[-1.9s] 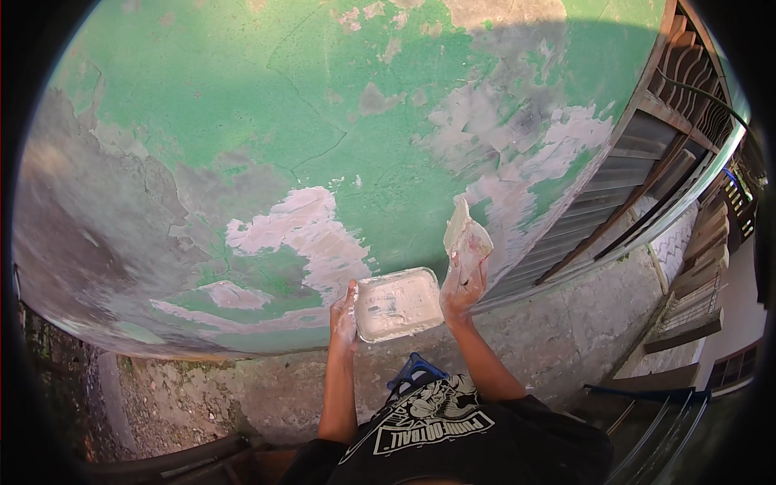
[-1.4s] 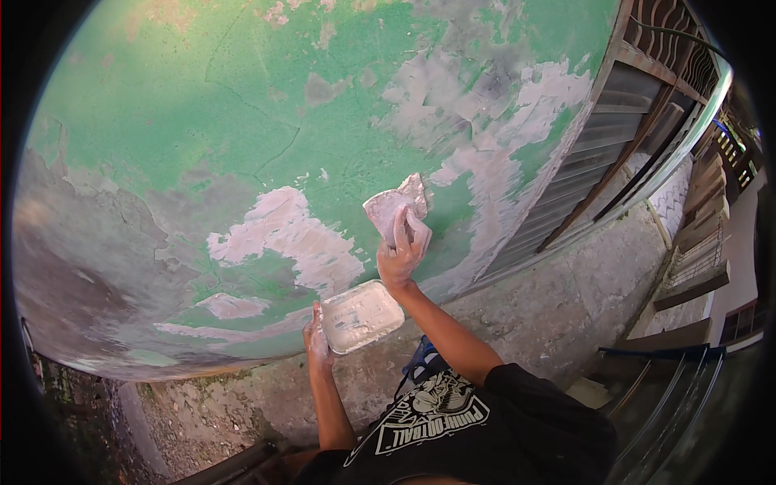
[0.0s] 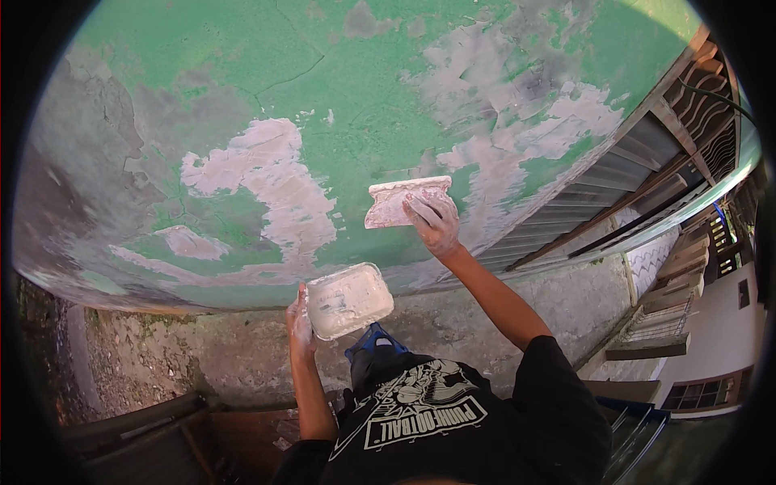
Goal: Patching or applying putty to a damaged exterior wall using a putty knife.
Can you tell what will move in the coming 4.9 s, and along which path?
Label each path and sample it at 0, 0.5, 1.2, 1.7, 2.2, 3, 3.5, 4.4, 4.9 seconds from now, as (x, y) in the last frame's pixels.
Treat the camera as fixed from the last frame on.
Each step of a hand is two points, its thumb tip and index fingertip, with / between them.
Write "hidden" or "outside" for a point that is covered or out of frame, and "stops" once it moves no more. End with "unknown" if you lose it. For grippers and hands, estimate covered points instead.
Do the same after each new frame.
white rectangular putty tray: (348, 301) (351, 302) (359, 294) (352, 296) (352, 301) (353, 300) (353, 294) (331, 295) (329, 302)
wide putty-covered scraper: (409, 201) (401, 208) (359, 297) (348, 311) (350, 281) (349, 319) (380, 267) (382, 190) (410, 168)
left hand: (301, 287)/(320, 288) (302, 287)/(321, 289) (308, 268)/(334, 268) (303, 268)/(327, 268) (308, 266)/(331, 271) (307, 268)/(330, 270) (301, 257)/(327, 263) (278, 273)/(303, 272) (277, 280)/(300, 280)
right hand: (418, 220)/(406, 205) (418, 230)/(401, 210) (389, 304)/(371, 286) (380, 312)/(361, 296) (373, 303)/(359, 283) (377, 324)/(356, 307) (406, 290)/(400, 270) (388, 213)/(380, 189) (401, 201)/(409, 173)

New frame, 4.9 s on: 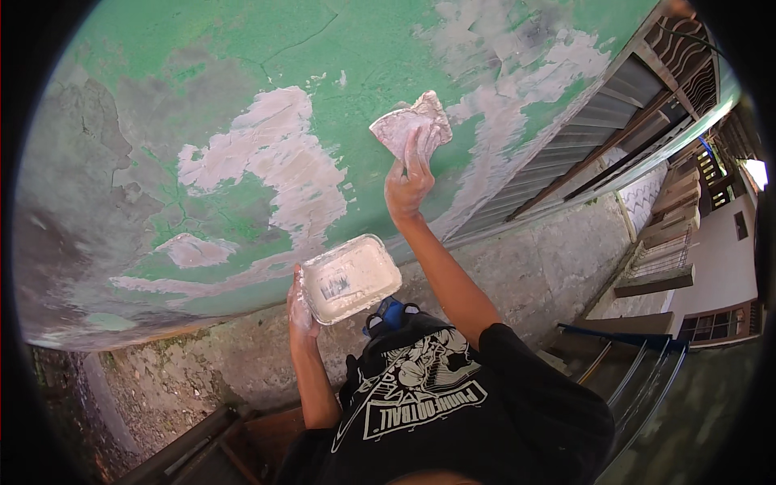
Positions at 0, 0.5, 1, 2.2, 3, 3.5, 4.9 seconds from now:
white rectangular putty tray: (350, 279) (358, 291) (352, 297) (381, 287) (396, 272) (403, 273) (403, 252)
wide putty-covered scraper: (412, 127) (418, 153) (427, 185) (409, 199) (399, 297) (404, 289) (417, 170)
left hand: (294, 268)/(315, 263) (308, 271)/(328, 273) (303, 283)/(322, 280) (337, 272)/(354, 269) (350, 255)/(367, 254) (356, 254)/(373, 253) (358, 240)/(369, 240)
right hand: (407, 162)/(412, 132) (431, 178)/(417, 151) (435, 199)/(418, 183) (429, 214)/(407, 199) (428, 294)/(390, 286) (433, 287)/(402, 272) (433, 188)/(408, 176)

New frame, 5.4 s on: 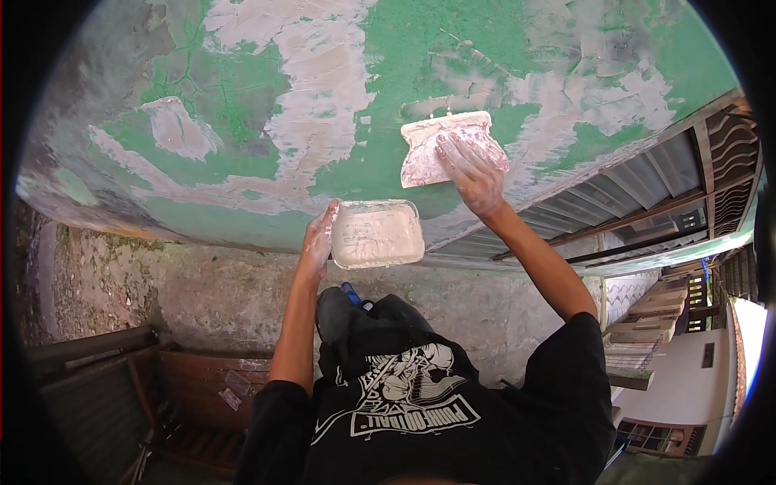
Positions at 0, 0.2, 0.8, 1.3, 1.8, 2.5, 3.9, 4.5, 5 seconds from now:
white rectangular putty tray: (377, 234) (373, 233) (361, 237) (359, 242) (359, 241) (363, 245) (343, 240) (346, 239) (351, 236)
wide putty-covered scraper: (450, 148) (439, 128) (443, 131) (453, 156) (448, 151) (442, 162) (362, 208) (339, 260) (349, 244)
left hand: (335, 202)/(349, 212) (328, 203)/(345, 212) (313, 209)/(332, 214) (312, 212)/(331, 217) (314, 210)/(333, 216) (322, 211)/(338, 218) (300, 208)/(317, 215) (301, 202)/(322, 213) (306, 193)/(327, 203)
right hand: (456, 170)/(438, 149) (448, 154)/(425, 132) (451, 155)/(432, 131) (463, 173)/(444, 153) (453, 180)/(444, 147) (443, 185)/(441, 152) (392, 219)/(373, 193) (369, 268)/(342, 250) (383, 255)/(357, 236)

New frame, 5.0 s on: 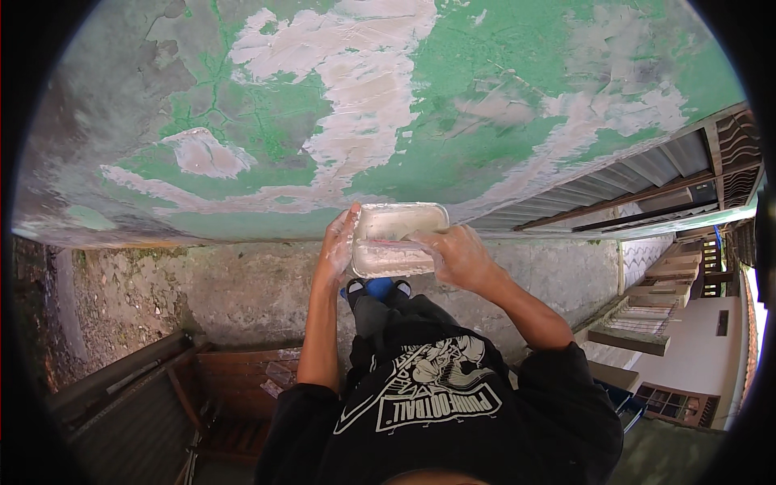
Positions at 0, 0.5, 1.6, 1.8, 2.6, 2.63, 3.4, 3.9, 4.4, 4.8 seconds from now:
white rectangular putty tray: (400, 239) (401, 230) (400, 223) (386, 216) (394, 228) (394, 227) (389, 228) (394, 235) (395, 240) (395, 244)
wide putty-covered scraper: (401, 249) (400, 250) (420, 220) (432, 204) (429, 179) (431, 177) (442, 158) (446, 178) (432, 177) (438, 158)
left hand: (354, 204)/(371, 208) (355, 196)/(373, 204) (355, 192)/(369, 205) (351, 189)/(362, 202) (362, 205)/(368, 214) (362, 205)/(369, 214) (354, 214)/(365, 221) (360, 216)/(369, 224) (361, 224)/(369, 235) (362, 224)/(370, 236)
right hand: (432, 256)/(408, 241) (438, 258)/(412, 241) (456, 234)/(431, 216) (457, 228)/(432, 202) (436, 196)/(427, 176) (437, 197)/(428, 176) (445, 182)/(440, 161) (453, 194)/(443, 179) (436, 195)/(426, 177) (445, 182)/(432, 163)

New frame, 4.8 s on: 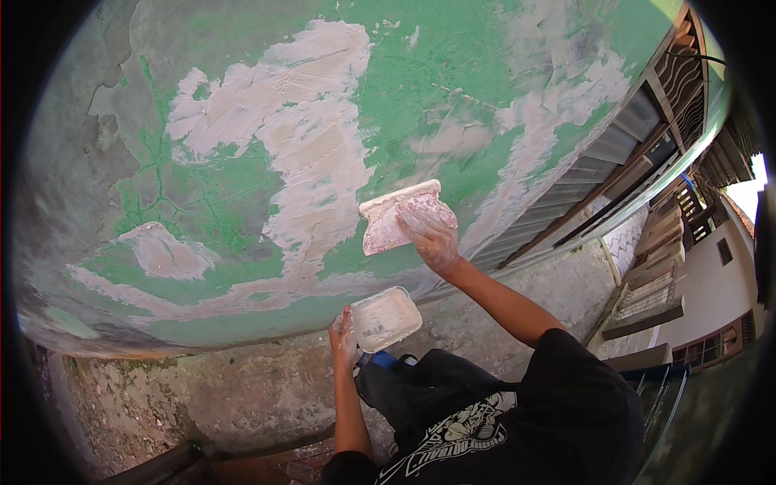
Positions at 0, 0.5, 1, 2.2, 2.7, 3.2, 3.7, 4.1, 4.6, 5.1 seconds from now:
white rectangular putty tray: (384, 319) (375, 298) (387, 301) (376, 294) (360, 285) (383, 290) (389, 295) (394, 299) (401, 289) (402, 299)
wide putty-covered scraper: (405, 216) (435, 286) (433, 314) (432, 291) (448, 308) (429, 320) (411, 313) (409, 318) (413, 305) (412, 318)
left hand: (345, 307)/(357, 318) (336, 308)/(345, 310) (336, 327)/(348, 316) (320, 299)/(328, 295) (304, 300)/(318, 293) (318, 288)/(336, 285) (325, 288)/(341, 289) (329, 281)/(350, 285) (339, 272)/(358, 276) (339, 279)/(360, 284)
right hand: (418, 239)/(400, 223) (440, 301)/(435, 286) (437, 323)/(434, 316) (454, 307)/(449, 293) (462, 314)/(453, 307) (467, 321)/(446, 309) (470, 308)/(440, 300) (456, 317)/(428, 310) (463, 304)/(442, 295) (460, 313)/(436, 303)

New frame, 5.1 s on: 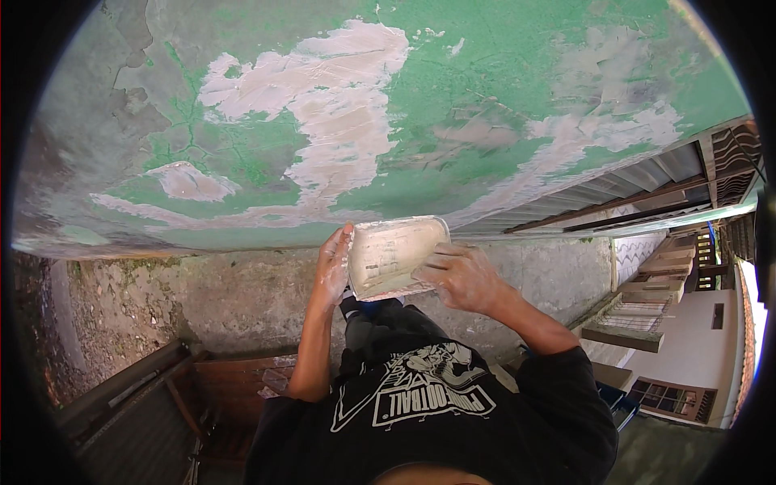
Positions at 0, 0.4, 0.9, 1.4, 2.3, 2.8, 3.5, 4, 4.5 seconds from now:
white rectangular putty tray: (398, 256) (389, 247) (377, 227) (368, 231) (376, 234) (376, 239) (366, 257) (368, 271) (372, 276)
wide putty-covered scraper: (401, 278) (415, 258) (438, 168) (441, 195) (449, 156) (447, 166) (397, 177) (457, 169) (418, 204)
left hand: (346, 227)/(365, 232) (338, 217)/(356, 222) (332, 212)/(345, 210) (326, 218)/(337, 215) (335, 222)/(348, 225) (337, 230)/(345, 229) (329, 247)/(341, 252) (332, 259)/(343, 267) (339, 263)/(349, 268)
right hand: (443, 285)/(424, 271) (456, 275)/(431, 258) (443, 195)/(431, 172) (445, 209)/(435, 191) (454, 182)/(440, 162) (452, 200)/(444, 172) (403, 204)/(393, 177) (452, 199)/(450, 168) (425, 225)/(417, 198)

